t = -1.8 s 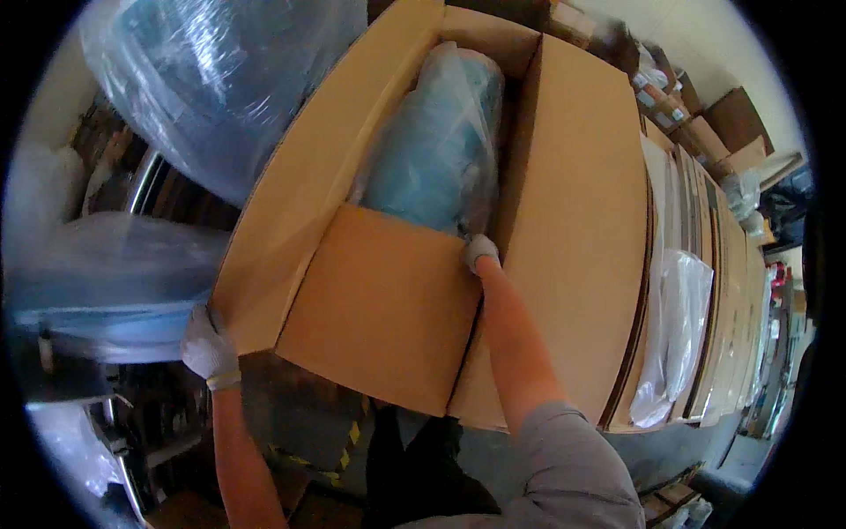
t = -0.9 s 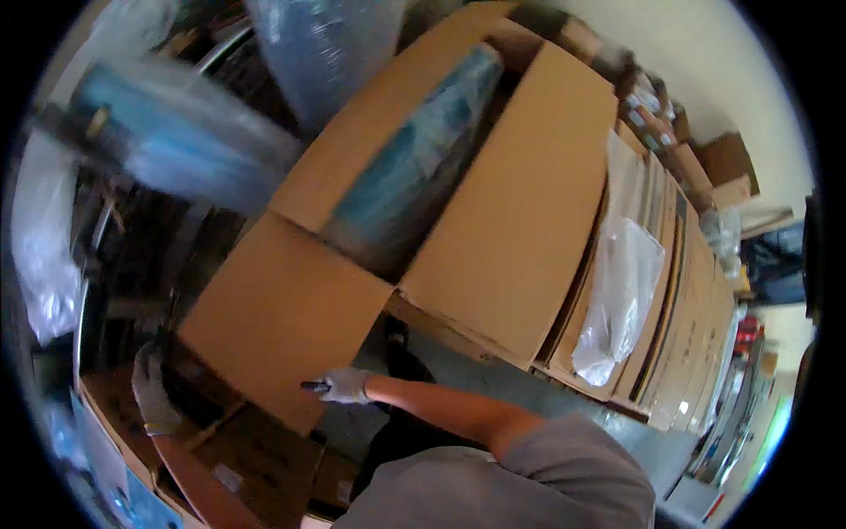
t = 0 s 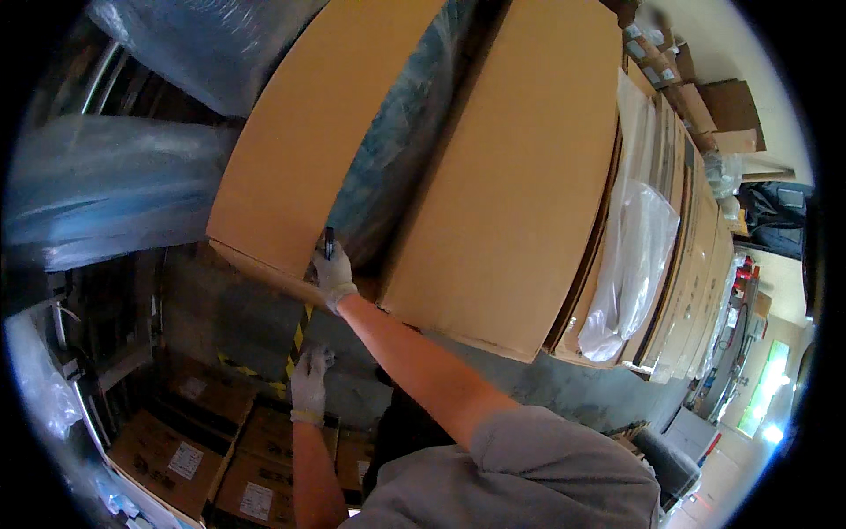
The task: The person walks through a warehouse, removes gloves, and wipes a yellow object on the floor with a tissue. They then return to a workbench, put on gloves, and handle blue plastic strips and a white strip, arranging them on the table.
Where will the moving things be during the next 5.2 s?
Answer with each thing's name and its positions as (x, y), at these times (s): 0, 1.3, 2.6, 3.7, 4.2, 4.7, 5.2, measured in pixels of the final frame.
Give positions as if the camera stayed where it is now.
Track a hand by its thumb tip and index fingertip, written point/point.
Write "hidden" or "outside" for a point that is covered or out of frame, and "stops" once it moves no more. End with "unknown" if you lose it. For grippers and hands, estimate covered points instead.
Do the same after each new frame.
large cardboard box: (403, 165) (343, 160) (352, 144) (383, 148) (382, 104) (408, 104) (431, 111)
black marker pen: (328, 245) (351, 190) hidden (333, 204) (211, 93) (551, 124) (543, 329)
left hand: (319, 350)/(320, 345) (140, 238)/(139, 230) (116, 238)/(110, 218) (144, 383)/(119, 348) (197, 221)/(134, 212) (254, 183)/(212, 151) (249, 316)/(239, 304)
right hand: (309, 252)/(317, 242) (346, 210)/(347, 204) (356, 301)/(353, 292) (313, 215)/(318, 204) (183, 105)/(192, 102) (534, 124)/(527, 127) (533, 325)/(537, 321)

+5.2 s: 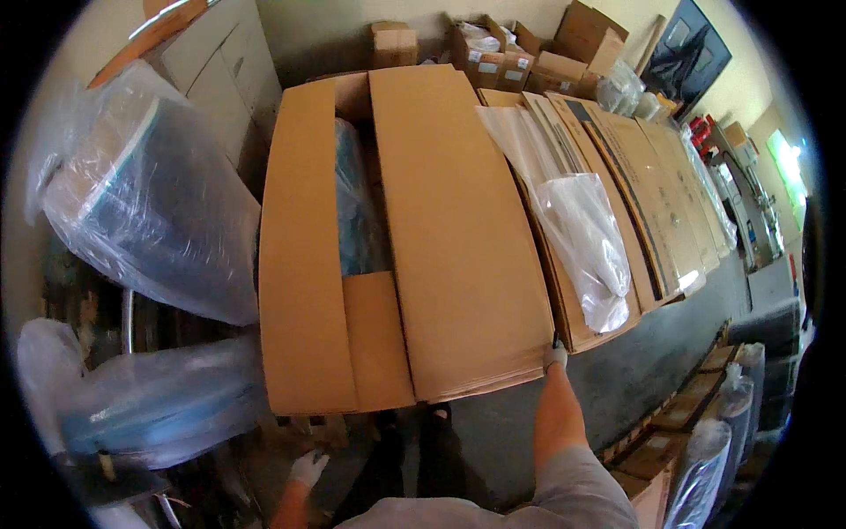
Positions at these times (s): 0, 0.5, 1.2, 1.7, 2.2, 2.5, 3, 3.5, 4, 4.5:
large cardboard box: (377, 245) (404, 254) (470, 237) (470, 237) hidden hidden hidden hidden hidden hidden
black marker pen: (556, 341) (586, 388) (623, 455) (677, 402) (709, 371) (721, 358) (734, 333) (741, 316) (750, 306) (747, 333)
left hand: (328, 456)/(317, 454) (315, 475)/(306, 472) (465, 394)/(446, 390) (624, 336)/(608, 331) (722, 305)/(715, 304) (708, 288)/(701, 285) (725, 265)/(719, 262) (730, 255)/(726, 251) (741, 250)/(740, 246) (756, 285)/(755, 284)
right hand: (545, 344)/(548, 339) (501, 410)/(489, 395) (624, 456)/(617, 458) (678, 405)/(671, 408) (667, 431)/(660, 438) (723, 355)/(718, 359) (722, 354)/(719, 359) (742, 312)/(739, 315) (750, 303)/(748, 304) (748, 331)/(745, 332)

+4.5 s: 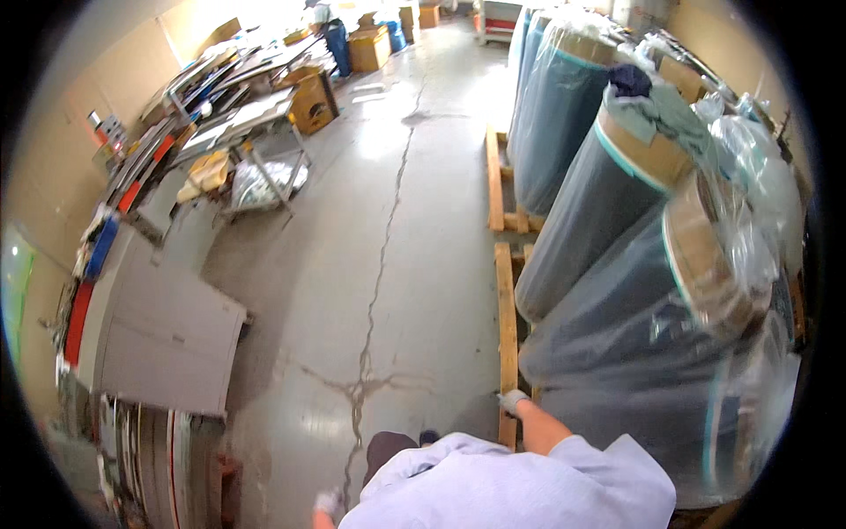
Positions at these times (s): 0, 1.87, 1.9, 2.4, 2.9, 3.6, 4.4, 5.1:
black marker pen: (500, 395) hidden hidden (464, 52) (466, 40) (468, 29) (464, 13) outside
left hand: (335, 483)/(329, 480) (411, 58)/(411, 61) (411, 57)/(411, 60) (398, 79)/(396, 84) (428, 29)/(428, 32) (421, 41)/(419, 43) (429, 26)/(427, 29) outside
right hand: (492, 398)/(500, 401) (481, 116)/(483, 121) (481, 110)/(483, 116) (463, 51)/(465, 56) (482, 59)/(485, 62) (466, 28)/(469, 31) (464, 12)/(465, 14) outside/(460, 0)

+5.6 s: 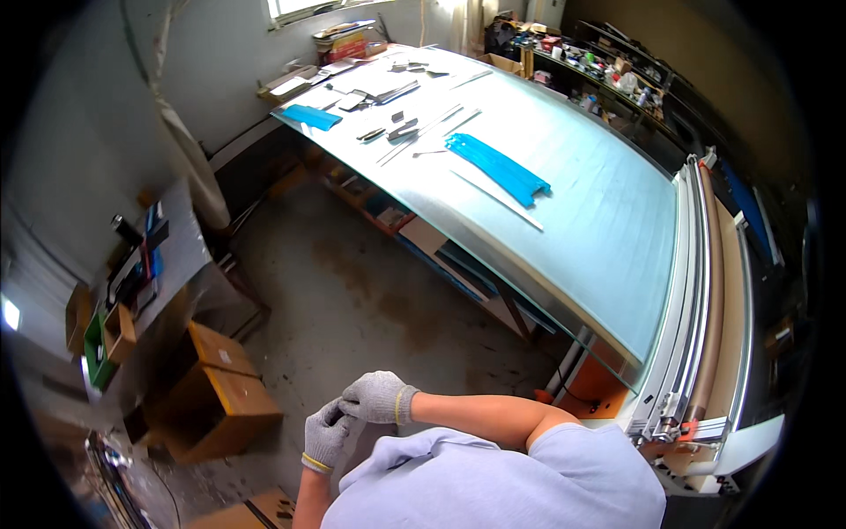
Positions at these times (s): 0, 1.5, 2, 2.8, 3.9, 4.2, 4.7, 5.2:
black marker pen: hidden (371, 113) (374, 111) (317, 113) (308, 82) hidden hidden hidden
left hand: (355, 414)/(356, 402) (366, 121)/(367, 116) (370, 111)/(368, 115) (318, 110)/(321, 117) (307, 82)/(308, 84) (299, 118)/(311, 106) (294, 135)/(309, 118) (295, 137)/(308, 122)
right hand: (346, 405)/(357, 406) (394, 196)/(396, 202) (376, 161)/(379, 166) (319, 116)/(321, 106) (307, 136)/(318, 134) (313, 143)/(335, 127) (323, 145)/(340, 129) (322, 148)/(330, 137)

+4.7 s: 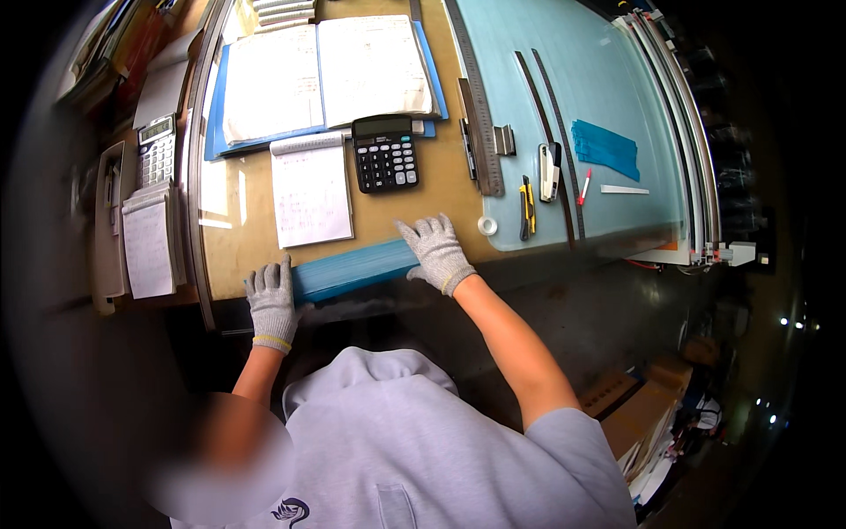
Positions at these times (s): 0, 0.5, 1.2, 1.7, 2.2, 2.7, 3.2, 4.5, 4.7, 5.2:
stack of long blue plastic strips: (352, 270) (355, 277) (363, 275) (359, 278) (372, 252) (373, 249) (422, 267) (671, 216) (668, 203) (667, 184)
left hand: (306, 308)/(287, 256) (311, 307)/(304, 267) (353, 297)/(353, 253) (326, 300)/(323, 267) (302, 284)/(299, 255) (304, 282)/(299, 258) (351, 285)/(352, 260) (661, 202)/(675, 187) (643, 216)/(654, 197) (631, 229)/(637, 210)
right hand: (411, 275)/(401, 223) (416, 280)/(409, 253) (420, 280)/(455, 236) (411, 275)/(404, 256) (433, 250)/(430, 228) (429, 253)/(432, 232) (476, 279)/(482, 257) (667, 251)/(673, 249) (662, 236)/(666, 237) (667, 209)/(676, 212)

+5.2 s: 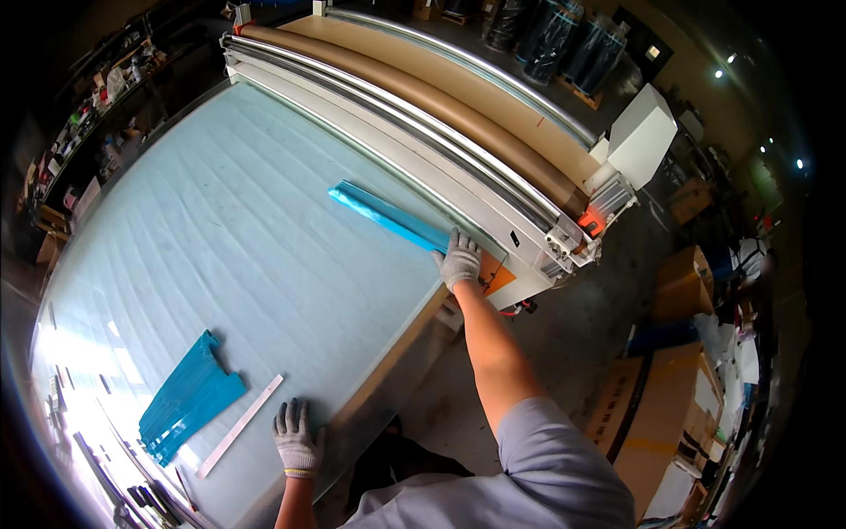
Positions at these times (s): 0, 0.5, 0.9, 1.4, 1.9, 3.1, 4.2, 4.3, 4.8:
small gray rectangular block: (136, 495) (136, 495) (136, 495) (136, 495) (136, 495) (136, 495) outside outside outside
left hand: (321, 433)/(303, 404) (310, 424)/(292, 398) (511, 286)/(505, 284) (517, 258)/(526, 268) (527, 258)/(524, 250) outside outside/(206, 526) outside outside
right hand: (434, 250)/(457, 229) (421, 254)/(443, 226) (563, 252)/(565, 248) (557, 244)/(565, 236) (555, 274)/(557, 265) (378, 432)/(366, 404) outside outside outside

